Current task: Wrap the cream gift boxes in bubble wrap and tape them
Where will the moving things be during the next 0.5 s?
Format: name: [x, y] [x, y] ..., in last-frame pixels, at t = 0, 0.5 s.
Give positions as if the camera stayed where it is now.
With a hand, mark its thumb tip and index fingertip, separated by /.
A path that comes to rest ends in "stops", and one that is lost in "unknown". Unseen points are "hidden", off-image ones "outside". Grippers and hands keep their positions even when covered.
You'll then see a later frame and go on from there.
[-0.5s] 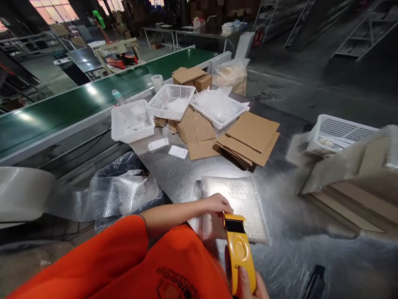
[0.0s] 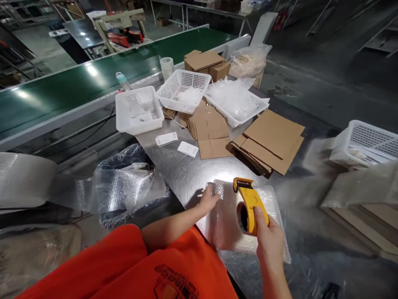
yellow tape dispenser: [250, 208] [242, 208]
left hand: [217, 194]/[214, 187] [228, 229]/[227, 192]
right hand: [255, 206]/[250, 216] [244, 199]/[244, 214]

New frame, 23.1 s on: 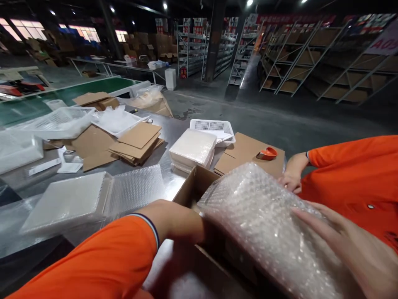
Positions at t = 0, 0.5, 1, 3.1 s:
bubble-wrapped cream gift box: hidden [246, 215] [233, 211] hidden
cream gift box: [70, 202] [70, 202] [70, 202] [58, 192]

